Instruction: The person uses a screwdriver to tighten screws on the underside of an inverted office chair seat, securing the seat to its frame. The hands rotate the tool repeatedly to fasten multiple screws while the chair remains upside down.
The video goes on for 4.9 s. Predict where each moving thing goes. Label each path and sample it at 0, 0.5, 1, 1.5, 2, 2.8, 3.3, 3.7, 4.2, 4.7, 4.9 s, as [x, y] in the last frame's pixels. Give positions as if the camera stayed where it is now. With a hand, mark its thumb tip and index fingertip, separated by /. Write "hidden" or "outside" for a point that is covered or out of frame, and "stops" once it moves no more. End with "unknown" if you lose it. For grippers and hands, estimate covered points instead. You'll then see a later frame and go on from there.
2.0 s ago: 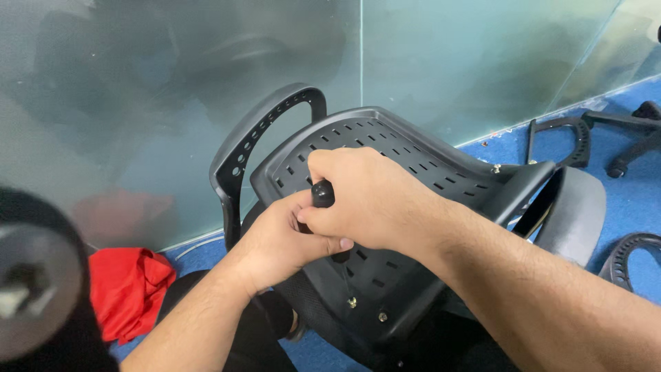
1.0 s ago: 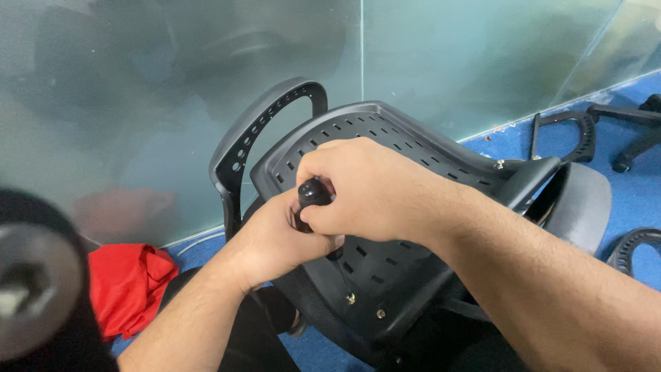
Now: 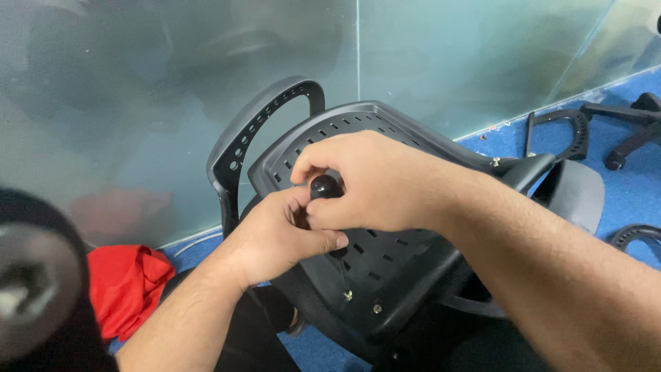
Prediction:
black-handled screwdriver: [332, 221] [333, 222] [339, 223] [339, 220] [345, 222] [341, 224] [342, 225] [342, 229] [338, 228] [339, 226] [345, 226]
left hand: [343, 242]/[343, 222] [342, 241]/[342, 226] [345, 245]/[347, 230] [349, 241]/[352, 226] [356, 249]/[356, 235] [355, 239]/[362, 221] [351, 240]/[352, 221] [358, 245]/[353, 228] [359, 241]/[347, 218] [344, 233]/[342, 201] [353, 238]/[346, 224]
right hand: [306, 214]/[297, 189] [317, 216]/[318, 197] [309, 215]/[349, 193] [334, 229]/[324, 202] [355, 223]/[331, 205] [344, 210]/[326, 193] [336, 220]/[323, 205] [317, 218]/[354, 198] [309, 217]/[344, 201] [322, 217]/[341, 199] [317, 209]/[364, 194]

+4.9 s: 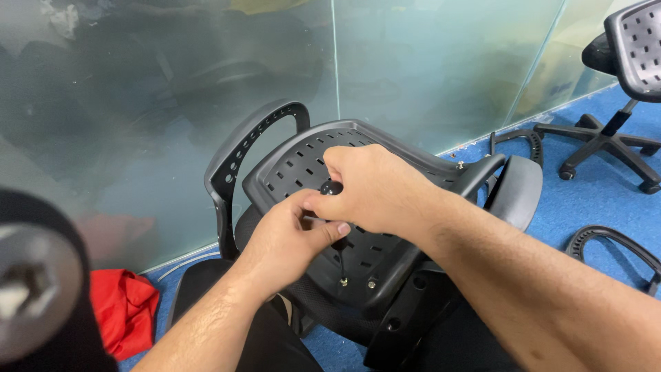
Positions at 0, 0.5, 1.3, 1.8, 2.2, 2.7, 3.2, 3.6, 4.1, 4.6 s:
left hand: [343, 230]/[336, 220] [349, 233]/[338, 201] [343, 217]/[336, 206] [349, 222]/[344, 205] [345, 226]/[339, 193] [337, 215]/[342, 194] [331, 215]/[340, 208] [349, 230]/[342, 214] [357, 240]/[344, 210] [339, 219]/[344, 211]
right hand: [311, 203]/[352, 190] [316, 206]/[338, 185] [319, 203]/[339, 186] [316, 203]/[344, 185] [318, 209]/[343, 192] [329, 207]/[350, 199] [323, 208]/[333, 187] [309, 202]/[358, 198] [325, 204]/[347, 193] [340, 208]/[339, 197]

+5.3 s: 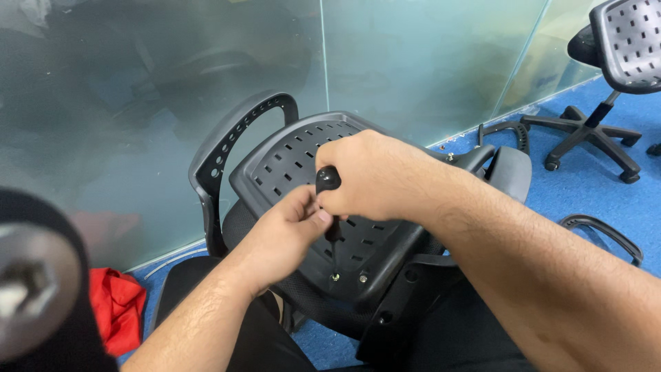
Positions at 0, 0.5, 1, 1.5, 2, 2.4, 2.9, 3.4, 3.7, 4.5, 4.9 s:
left hand: [334, 207]/[344, 202] [341, 225]/[339, 213] [334, 225]/[329, 210] [342, 228]/[335, 206] [337, 223]/[326, 190] [330, 214]/[325, 201] [334, 219]/[333, 202] [336, 222]/[330, 211] [337, 221]/[338, 203] [337, 226]/[334, 211] [342, 228]/[336, 194]
right hand: [331, 199]/[331, 186] [311, 200]/[311, 170] [312, 199]/[354, 186] [311, 195]/[349, 180] [320, 191]/[324, 178] [311, 184]/[298, 160] [296, 186]/[301, 159] [315, 190]/[344, 182] [315, 194]/[326, 180] [314, 203]/[342, 185] [315, 195]/[323, 188]

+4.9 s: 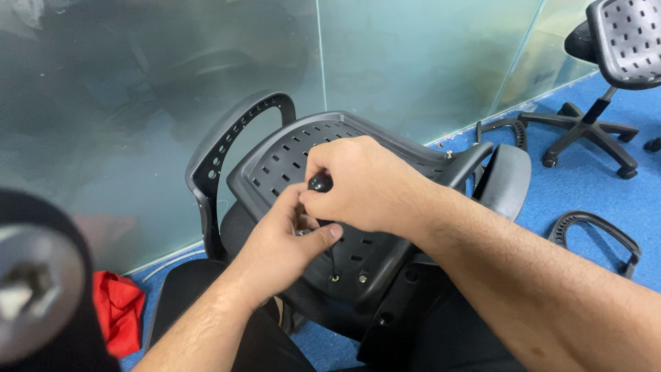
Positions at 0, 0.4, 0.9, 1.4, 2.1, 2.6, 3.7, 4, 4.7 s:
left hand: [339, 229]/[333, 195] [326, 213]/[333, 204] [334, 218]/[331, 204] [342, 224]/[334, 198] [337, 220]/[330, 215] [337, 226]/[338, 217] [339, 227]/[332, 222] [333, 223]/[335, 217] [337, 232]/[333, 209]
right hand: [312, 197]/[320, 189] [316, 202]/[303, 180] [303, 195]/[340, 182] [310, 210]/[316, 193] [300, 189]/[322, 181] [303, 206]/[335, 186] [309, 206]/[344, 195] [325, 227]/[321, 189] [308, 217]/[337, 210]

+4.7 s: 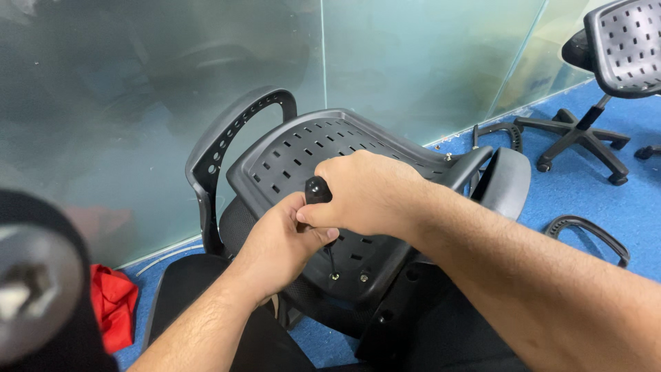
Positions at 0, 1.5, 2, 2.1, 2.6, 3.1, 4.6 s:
black-handled screwdriver: [323, 217] [330, 212] [329, 214] [330, 213] [332, 217] [329, 215] [359, 239]
black perforated office chair: [364, 207] [364, 207] [364, 207] [364, 207] [364, 207] [364, 207] [349, 210]
left hand: [337, 231]/[333, 208] [329, 220]/[344, 216] [333, 223]/[344, 219] [332, 225]/[349, 216] [339, 222]/[346, 218] [342, 233]/[348, 213] [363, 262]/[358, 195]
right hand: [309, 215]/[338, 209] [312, 204]/[338, 185] [319, 205]/[329, 190] [326, 204]/[332, 186] [322, 190]/[351, 192] [313, 199]/[340, 184] [361, 230]/[390, 232]

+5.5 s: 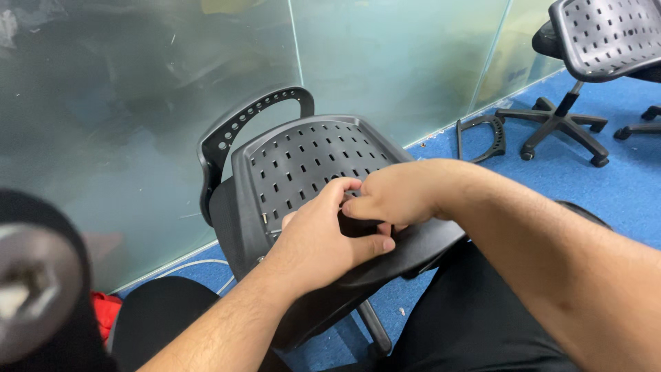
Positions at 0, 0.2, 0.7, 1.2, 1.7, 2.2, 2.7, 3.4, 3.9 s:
black-handled screwdriver: [352, 224] [355, 229] [349, 203] [353, 205] [362, 193] [358, 203] [369, 201] [374, 200] [380, 205]
left hand: [393, 247]/[360, 187] [404, 271]/[355, 181] [388, 287]/[329, 173] [365, 294]/[343, 183] [392, 297]/[346, 170] [385, 285]/[348, 177] [360, 274]/[336, 193] [350, 307]/[341, 275] [349, 308]/[342, 281]
right hand: [349, 213]/[376, 232] [355, 216]/[382, 241] [361, 197]/[379, 215] [345, 190]/[367, 226] [363, 185]/[387, 207] [353, 183]/[362, 217] [375, 196]/[379, 185] [370, 181]/[373, 181] [379, 177]/[378, 182]

